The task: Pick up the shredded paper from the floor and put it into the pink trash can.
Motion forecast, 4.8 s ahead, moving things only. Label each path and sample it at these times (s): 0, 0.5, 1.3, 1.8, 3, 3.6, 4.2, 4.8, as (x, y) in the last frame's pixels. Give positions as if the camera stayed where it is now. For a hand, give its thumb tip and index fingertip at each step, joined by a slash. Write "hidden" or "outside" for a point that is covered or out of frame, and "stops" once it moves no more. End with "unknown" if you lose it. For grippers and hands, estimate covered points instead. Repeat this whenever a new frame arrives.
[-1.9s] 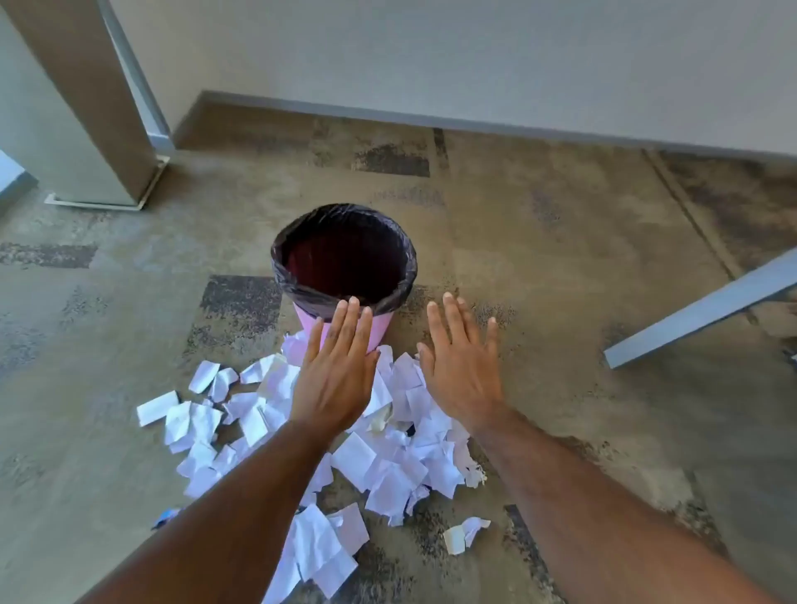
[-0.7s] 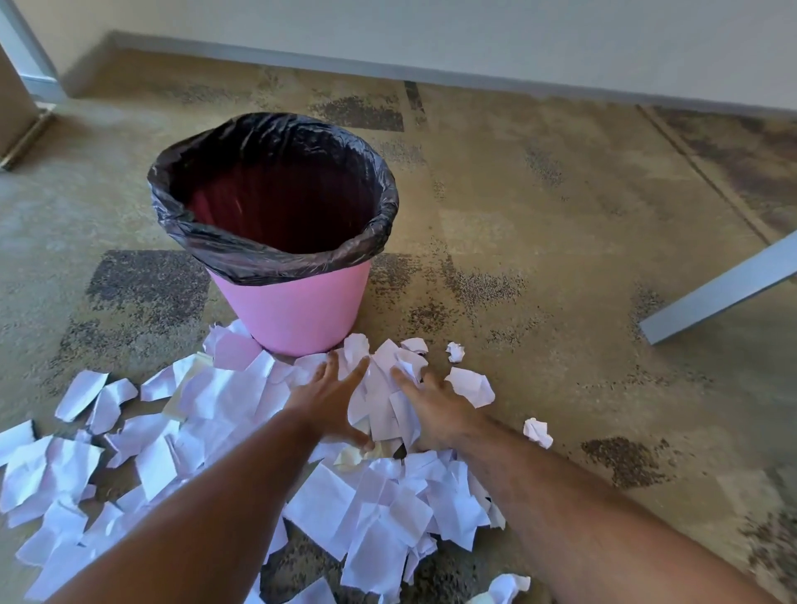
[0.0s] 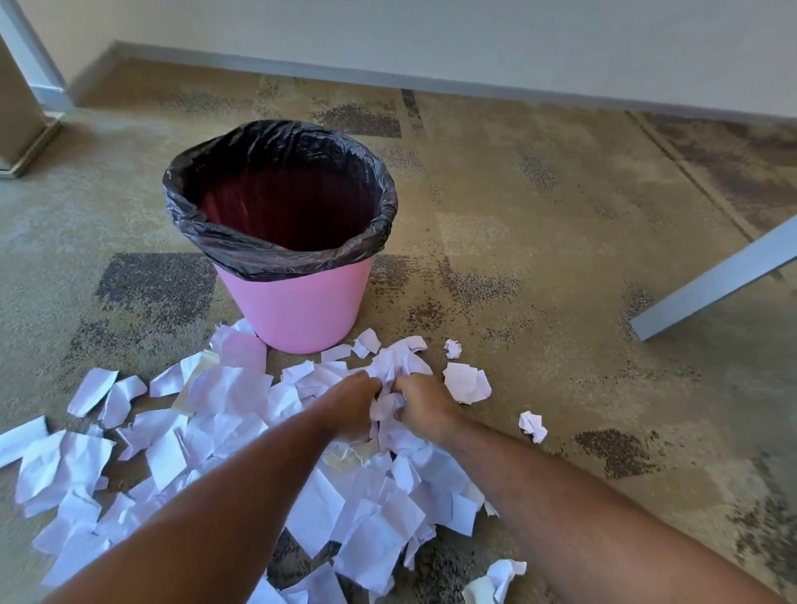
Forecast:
bunch of white paper scraps: (391, 386) (411, 351) (268, 100) hidden hidden hidden hidden hidden
bunch of white paper scraps: hidden hidden (392, 376) (392, 376) (397, 361) (394, 379) (411, 340) (332, 138)
left hand: (372, 422)/(376, 407) (376, 367)/(390, 357) (278, 166)/(263, 105) (351, 222)/(355, 184) (399, 419)/(384, 338) (375, 387)/(377, 381) (384, 333)/(381, 335) (286, 173)/(295, 159)
right hand: (399, 408)/(396, 400) (418, 346)/(418, 343) (302, 129)/(303, 114) (401, 212)/(389, 190) (395, 388)/(407, 346) (422, 378)/(417, 384) (452, 340)/(446, 341) (404, 169)/(401, 183)

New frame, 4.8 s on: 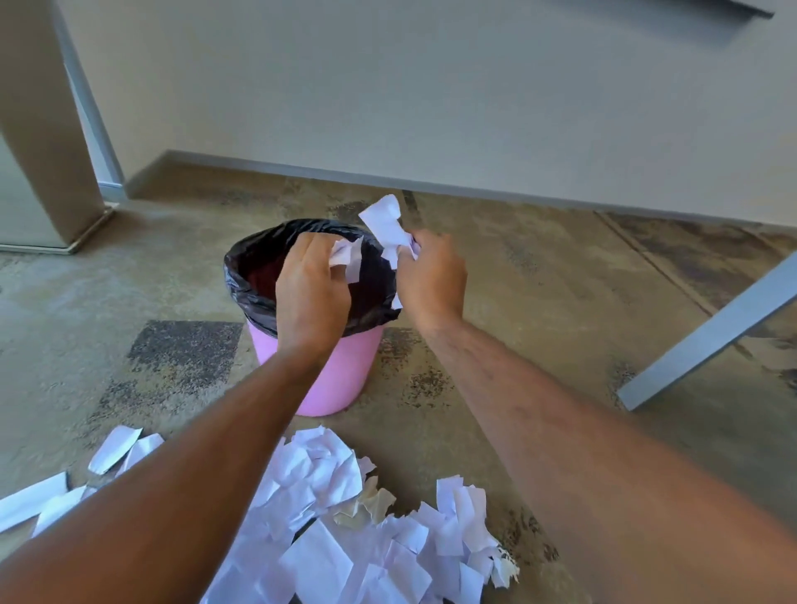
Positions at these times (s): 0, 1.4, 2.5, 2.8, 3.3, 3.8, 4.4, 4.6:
bunch of white paper scraps: (463, 529) (463, 529) (479, 557) (466, 558) (464, 464) (409, 293) (347, 309) (347, 309)
left hand: (331, 260)/(338, 250) (470, 488)/(473, 425) (453, 566)/(476, 517) (449, 534)/(465, 528) (455, 449)/(460, 448) (400, 291)/(402, 278) (345, 291)/(334, 226) (349, 296)/(358, 245)
right hand: (418, 258)/(417, 269) (496, 504)/(496, 449) (502, 572)/(488, 534) (487, 561)/(469, 535) (474, 469)/(459, 464) (430, 305)/(419, 310) (385, 291)/(383, 252) (398, 301)/(389, 276)

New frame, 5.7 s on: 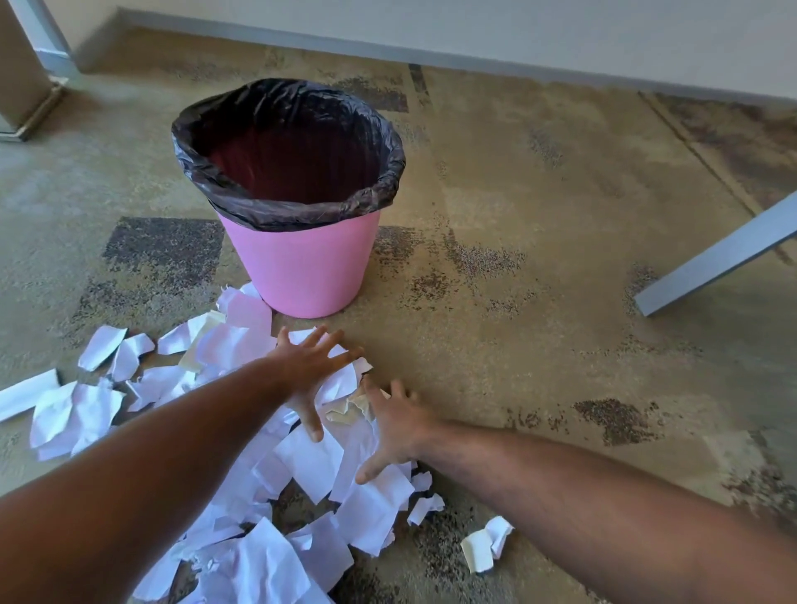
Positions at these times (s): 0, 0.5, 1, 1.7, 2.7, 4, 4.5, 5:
bunch of white and cream paper scraps: (345, 408) (347, 427) (362, 391) (362, 197) hidden hidden hidden hidden
bunch of white paper scraps: (374, 504) (374, 504) (374, 504) (374, 504) (374, 504) (374, 504) (431, 486) (437, 486)
left hand: (318, 441)/(361, 346) (335, 450)/(353, 398) (329, 382)/(349, 388) (353, 206)/(355, 187) (309, 166)/(303, 50) (369, 510)/(423, 404) (374, 487)/(410, 430) (379, 427)/(405, 424)
right hand: (361, 483)/(366, 376) (368, 459)/(363, 408) (391, 392)/(386, 393) (395, 181)/(392, 176) (347, 150)/(329, 87) (419, 545)/(410, 437) (420, 486)/(406, 436) (423, 462)/(416, 422)

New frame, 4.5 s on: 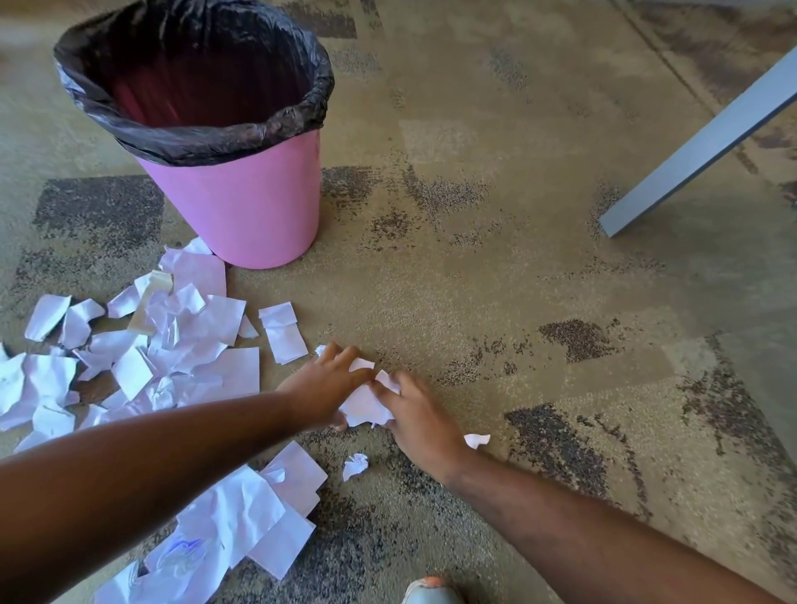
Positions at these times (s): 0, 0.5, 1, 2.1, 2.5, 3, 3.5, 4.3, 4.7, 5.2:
bunch of white paper scraps: (366, 399) (364, 387) (321, 220) hidden hidden hidden hidden hidden hidden hidden
crumpled cream and white paper piece: (474, 441) (474, 441) (474, 441) (474, 441) (474, 441) (474, 441) (437, 470) (248, 83) (197, 93) hidden
small crumpled white paper scrap: (355, 466) (355, 466) (355, 466) (355, 466) (355, 466) hidden hidden (228, 117) hidden hidden
left hand: (345, 422)/(376, 367) (342, 365)/(368, 360) (294, 203)/(328, 189) (206, 109)/(196, 5) (337, 290)/(359, 251) (363, 497)/(400, 449) (371, 469)/(391, 461) (198, 118)/(223, 110) (161, 116)/(187, 97) (157, 252)/(149, 236)
right hand: (389, 416)/(372, 372) (388, 393)/(378, 357) (377, 244)/(359, 189) (248, 114)/(263, 33) (360, 305)/(363, 256) (432, 493)/(433, 430) (455, 471)/(431, 448) (278, 96)/(249, 62) (200, 87)/(195, 49) (238, 290)/(236, 267)

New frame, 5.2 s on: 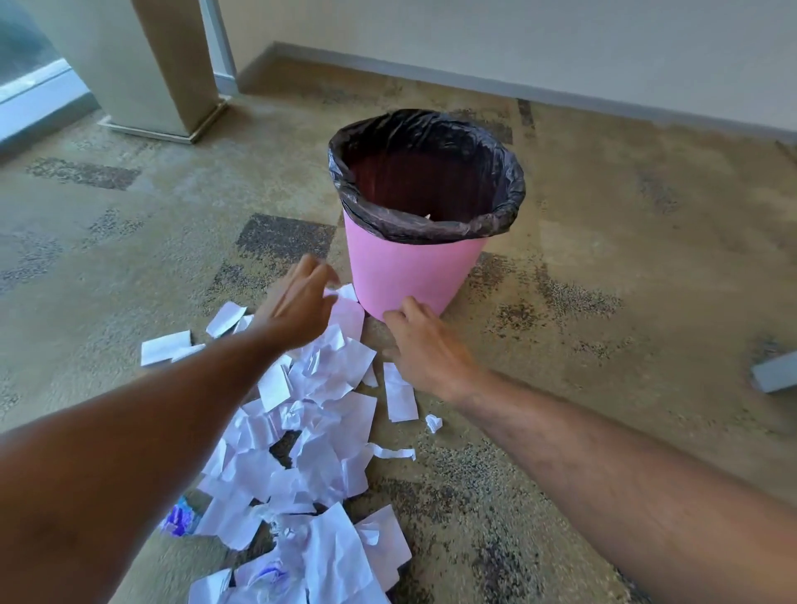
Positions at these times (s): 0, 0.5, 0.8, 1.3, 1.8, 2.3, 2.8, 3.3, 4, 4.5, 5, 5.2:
bunch of white paper scraps: (345, 318) (345, 318) (345, 320) (349, 343) (365, 324) (405, 218) (452, 154) hidden hidden hidden hidden hidden
bunch of white paper scraps: hidden hidden hidden hidden hidden (350, 407) (350, 407) (350, 407) (350, 407) (350, 407) (357, 415) (358, 422)
left hand: (335, 296)/(334, 282) (344, 370)/(339, 284) (338, 369)/(341, 291) (335, 358)/(347, 344) (349, 326)/(362, 320) (384, 216)/(398, 216) (439, 178)/(445, 103) (432, 235)/(447, 183) (355, 423)/(375, 350) (334, 460)/(382, 369) (347, 453)/(378, 396) (346, 449)/(375, 406)
right hand: (389, 345)/(392, 325) (347, 375)/(370, 318) (345, 370)/(367, 307) (358, 368)/(359, 337) (380, 330)/(383, 328) (423, 228)/(420, 223) (446, 217)/(471, 145) (444, 252)/(441, 222) (450, 445)/(403, 366) (445, 429)/(378, 379) (423, 412)/(402, 406) (428, 418)/(408, 415)

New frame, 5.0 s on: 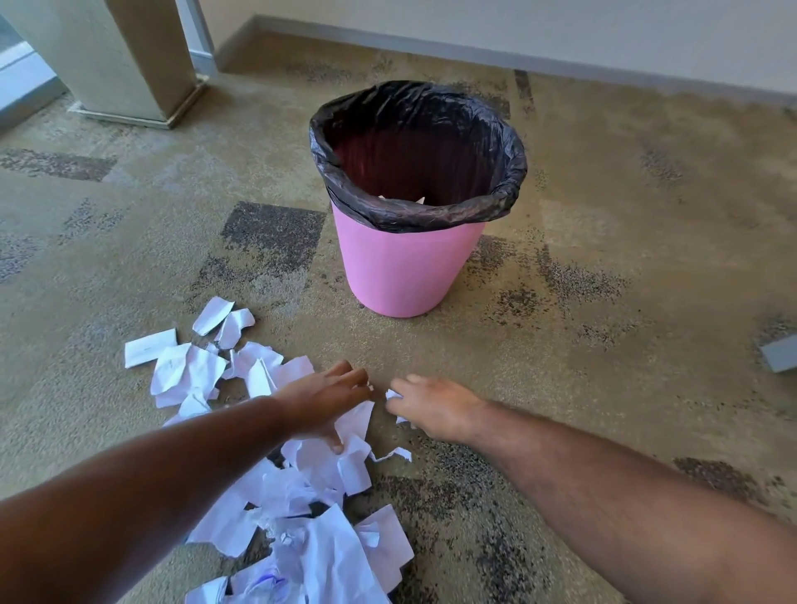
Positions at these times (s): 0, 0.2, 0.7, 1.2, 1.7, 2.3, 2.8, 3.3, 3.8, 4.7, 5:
bunch of white paper scraps: (349, 421) (350, 429) (349, 417) (382, 318) (419, 67) hidden hidden hidden hidden hidden hidden
folded white paper strip: (395, 402) (399, 401) (411, 384) (424, 275) (454, 123) hidden hidden hidden hidden hidden hidden
bunch of white paper scraps: hidden hidden hidden (360, 430) (360, 430) (360, 430) (360, 430) (360, 430) (382, 417) (382, 339) (383, 352)
left hand: (344, 452)/(375, 391) (343, 448)/(372, 402) (361, 386)/(375, 360) (379, 278)/(386, 260) (397, 106)/(382, 80) (416, 156)/(410, 91) (390, 282)/(398, 277) (375, 459)/(371, 368) (382, 431)/(388, 401) (379, 354)/(371, 335) (381, 350)/(377, 334)
right hand: (421, 407)/(400, 401) (427, 413)/(407, 410) (419, 371)/(398, 367) (428, 270)/(409, 261) (463, 132)/(447, 98) (455, 188)/(440, 136) (427, 299)/(421, 292) (410, 444)/(443, 387) (389, 420)/(389, 404) (394, 351)/(398, 342) (395, 350)/(395, 335)

